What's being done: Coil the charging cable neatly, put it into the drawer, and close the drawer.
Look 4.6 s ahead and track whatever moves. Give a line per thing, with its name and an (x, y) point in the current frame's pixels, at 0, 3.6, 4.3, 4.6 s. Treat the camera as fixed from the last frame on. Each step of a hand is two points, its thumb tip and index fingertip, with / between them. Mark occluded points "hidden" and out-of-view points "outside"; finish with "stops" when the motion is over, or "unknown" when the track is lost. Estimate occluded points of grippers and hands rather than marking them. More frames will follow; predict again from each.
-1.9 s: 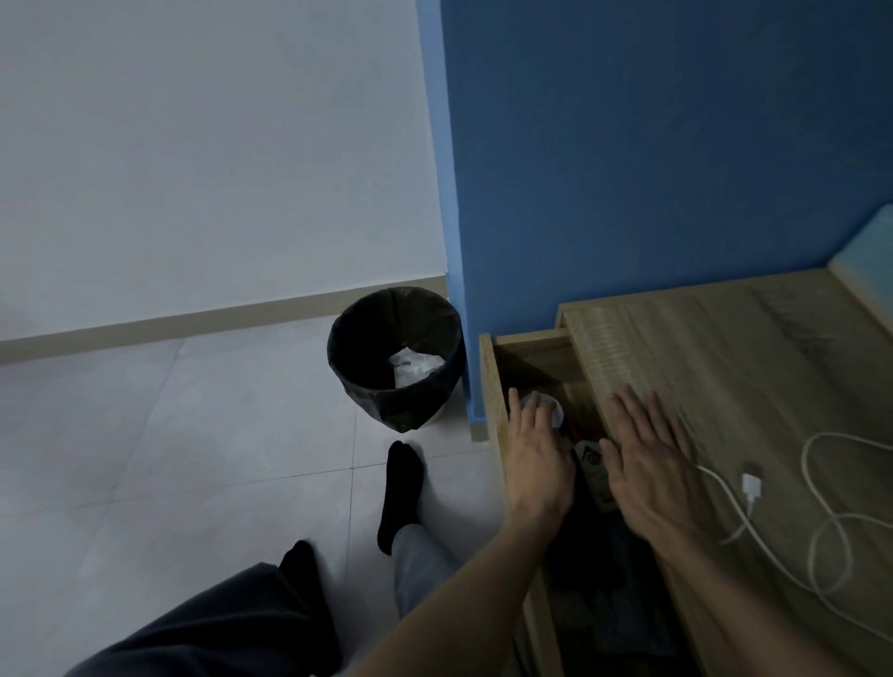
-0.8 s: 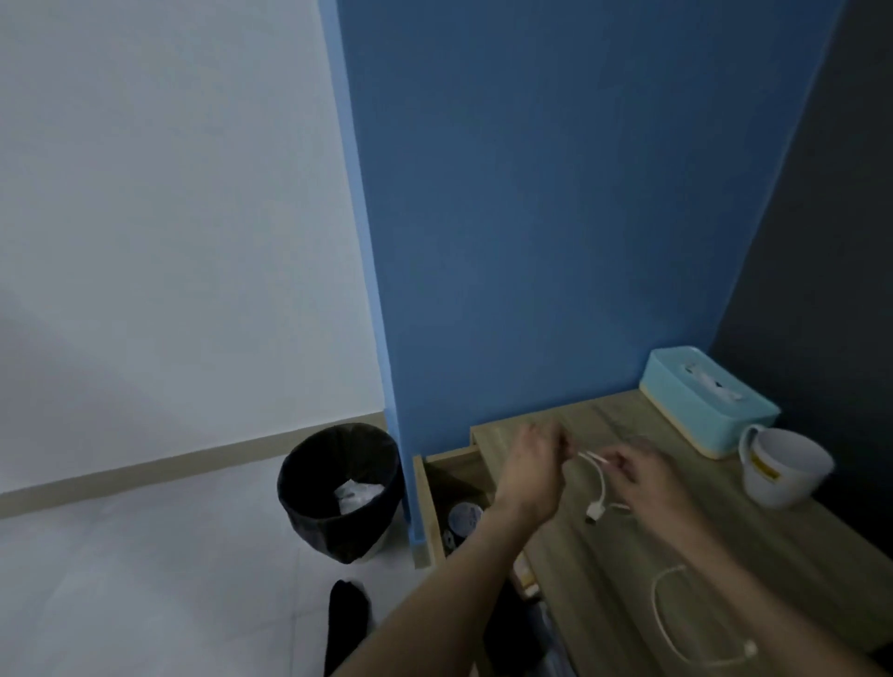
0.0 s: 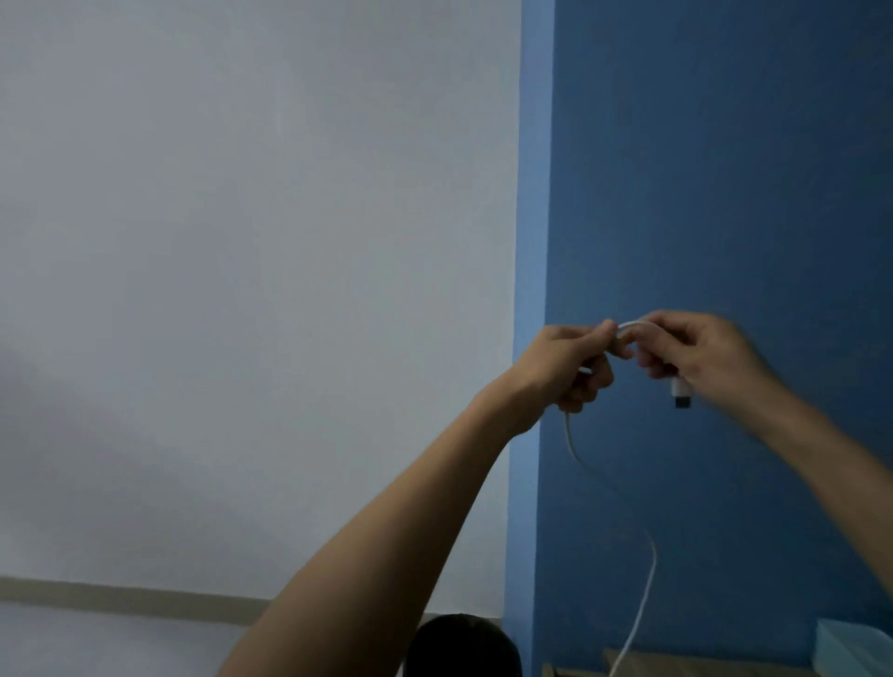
white charging cable: (600, 447) (435, 351) (417, 302) (406, 317)
left hand: (610, 325)/(625, 355) (480, 322)/(516, 325) (461, 351)/(505, 304) unknown
right hand: (628, 324)/(617, 345) (439, 358)/(463, 385) (446, 239)/(434, 250) unknown

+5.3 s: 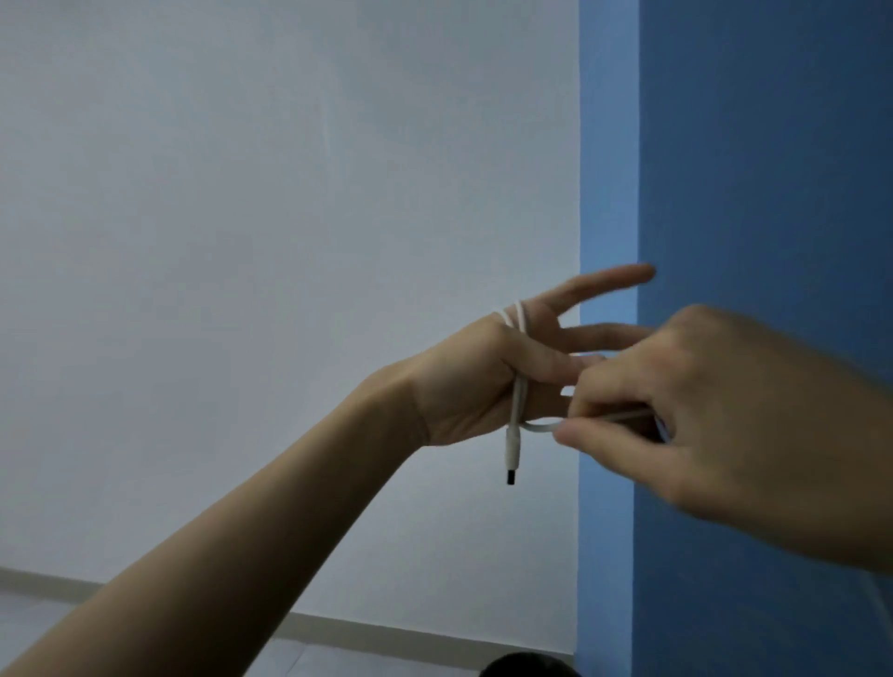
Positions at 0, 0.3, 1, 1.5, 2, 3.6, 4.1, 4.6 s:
white charging cable: (520, 388) (551, 410) (603, 421) (583, 436) (593, 418) (592, 382) (554, 352) (584, 381)
left hand: (596, 369)/(659, 304) (603, 302)/(692, 405) (705, 480)/(728, 543) (695, 462)/(693, 552) (671, 457)/(762, 485) (653, 421)/(713, 399) (592, 437)/(705, 304) (639, 357)/(654, 407)
right hand: (541, 437)/(592, 470) (584, 401)/(613, 399) (626, 397)/(604, 392) (589, 382)/(606, 416) (589, 349)/(590, 361) (637, 323)/(633, 347) (566, 405)/(599, 474) (636, 445)/(638, 470)

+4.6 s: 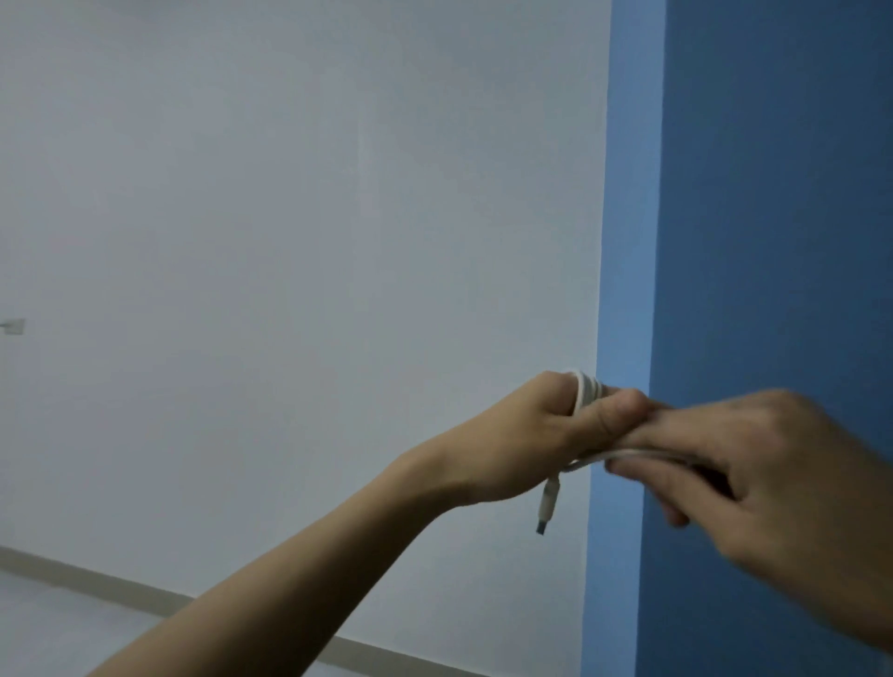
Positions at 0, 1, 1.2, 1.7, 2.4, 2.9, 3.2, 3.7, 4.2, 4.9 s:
white charging cable: (580, 405) (608, 376) (596, 376) (675, 476) (648, 403) (644, 419) (645, 415) (646, 393) (635, 415) (630, 435)
left hand: (634, 385)/(651, 436) (664, 417)/(737, 351) (635, 407)/(699, 340) (680, 361)/(691, 525) (672, 291)/(658, 460) (658, 324)/(633, 440) (651, 315)/(658, 445) (623, 376)/(660, 382) (620, 406)/(630, 401) (591, 447)/(662, 391)
right hand: (621, 465)/(622, 489) (610, 466)/(641, 526) (606, 479)/(584, 490) (654, 449)/(684, 468) (687, 383)/(639, 411) (698, 375)/(605, 396) (633, 379)/(646, 412) (670, 340)/(677, 392) (656, 374)/(679, 422) (641, 384)/(659, 443)

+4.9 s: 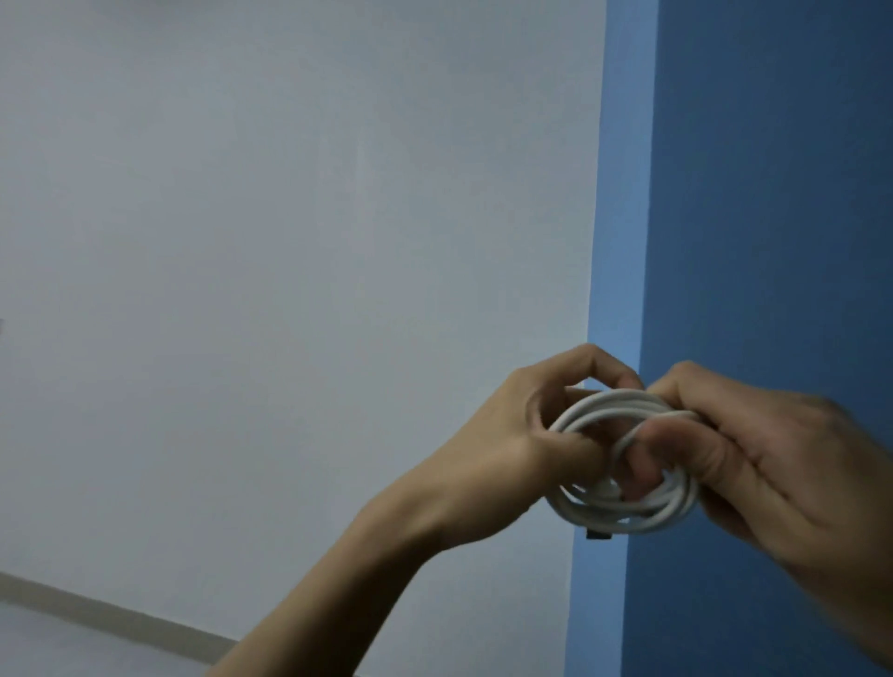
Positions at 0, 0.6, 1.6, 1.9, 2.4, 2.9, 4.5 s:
white charging cable: (621, 461) (645, 427) (652, 442) (652, 443) (658, 395) (653, 406) (647, 432)
left hand: (582, 471)/(651, 417) (592, 351)/(647, 422) (668, 391)/(660, 429) (657, 389)/(658, 427) (642, 355)/(632, 396) (644, 362)/(634, 412) (636, 376)/(620, 438)
right hand: (633, 411)/(649, 469) (678, 366)/(675, 418) (751, 353)/(731, 403) (744, 389)/(742, 432) (783, 463)/(710, 431) (661, 413)/(636, 399) (837, 507)/(669, 425)

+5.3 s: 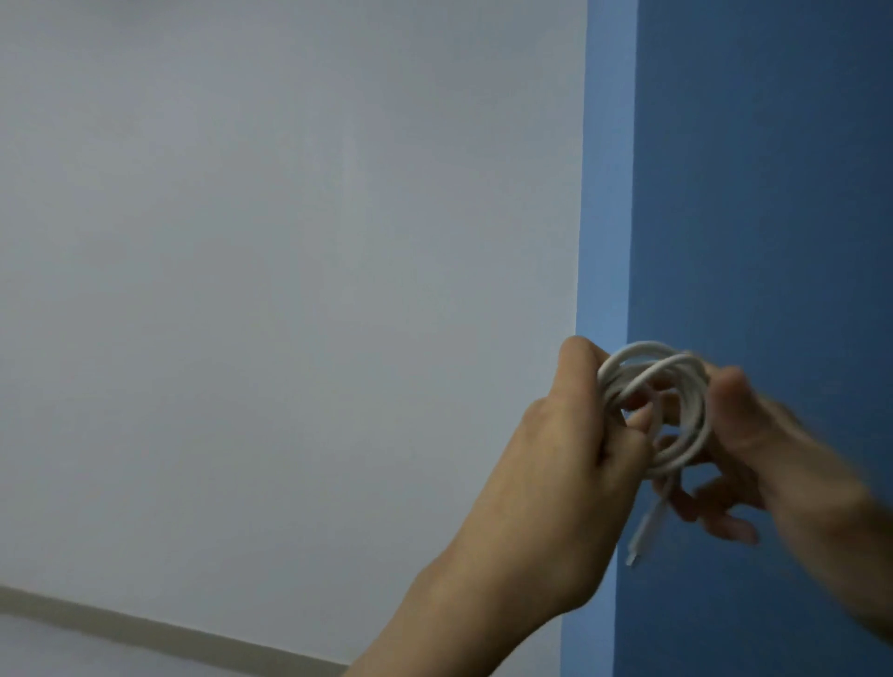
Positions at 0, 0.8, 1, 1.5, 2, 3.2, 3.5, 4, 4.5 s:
white charging cable: (653, 409) (659, 454) (653, 465) (606, 444) (602, 442) hidden (828, 618) outside outside
left hand: (649, 403)/(631, 416) (673, 468)/(718, 475) (672, 474)/(718, 484) (624, 459)/(647, 434) (583, 436)/(611, 423) (644, 501)/(685, 436) (695, 536)/(746, 496) outside outside
right hand: (685, 402)/(618, 423) (652, 398)/(674, 450) (646, 404)/(665, 453) (618, 393)/(593, 419) (632, 413)/(600, 427) (758, 477)/(712, 487) (771, 509)/(722, 512) outside outside

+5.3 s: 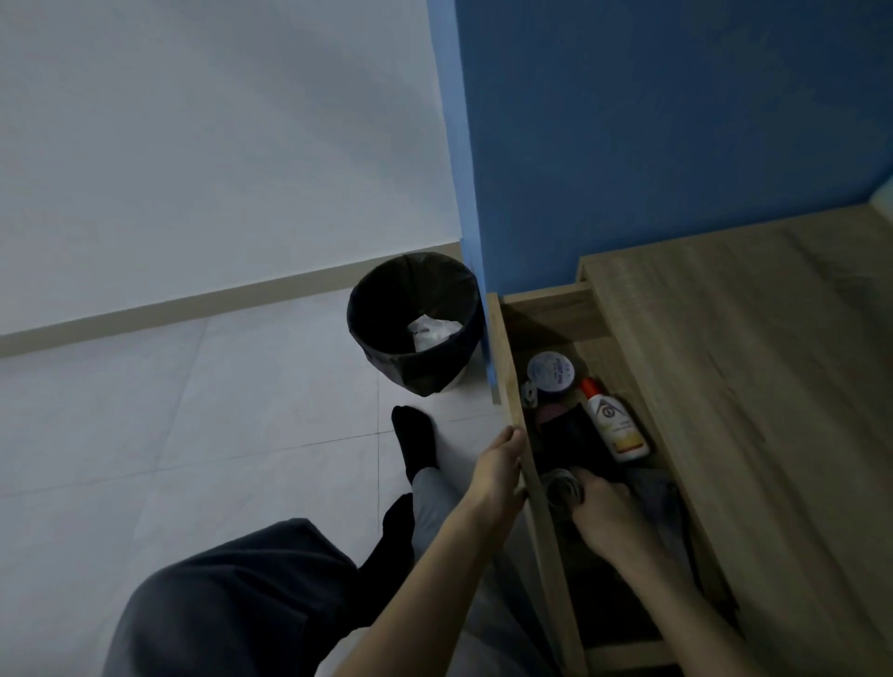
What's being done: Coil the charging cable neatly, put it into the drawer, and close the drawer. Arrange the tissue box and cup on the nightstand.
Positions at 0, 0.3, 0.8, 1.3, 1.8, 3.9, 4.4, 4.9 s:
white charging cable: (562, 490) (587, 519) (587, 519) hidden hidden hidden hidden hidden
wooden nightstand drawer: (593, 468) (593, 472) (612, 475) (632, 467) (633, 479) hidden hidden hidden
light blue tissue box: (885, 198) (885, 198) (885, 198) (885, 198) (885, 198) outside outside outside
left hand: (527, 436)/(549, 428) (526, 441)/(547, 429) (545, 437)/(570, 428) (625, 435)/(639, 416) (640, 427)/(641, 416) outside outside outside
right hand: (571, 491)/(563, 475) (598, 469)/(591, 435) (711, 441)/(739, 411) (716, 439)/(742, 410) (711, 439)/(729, 413) unknown

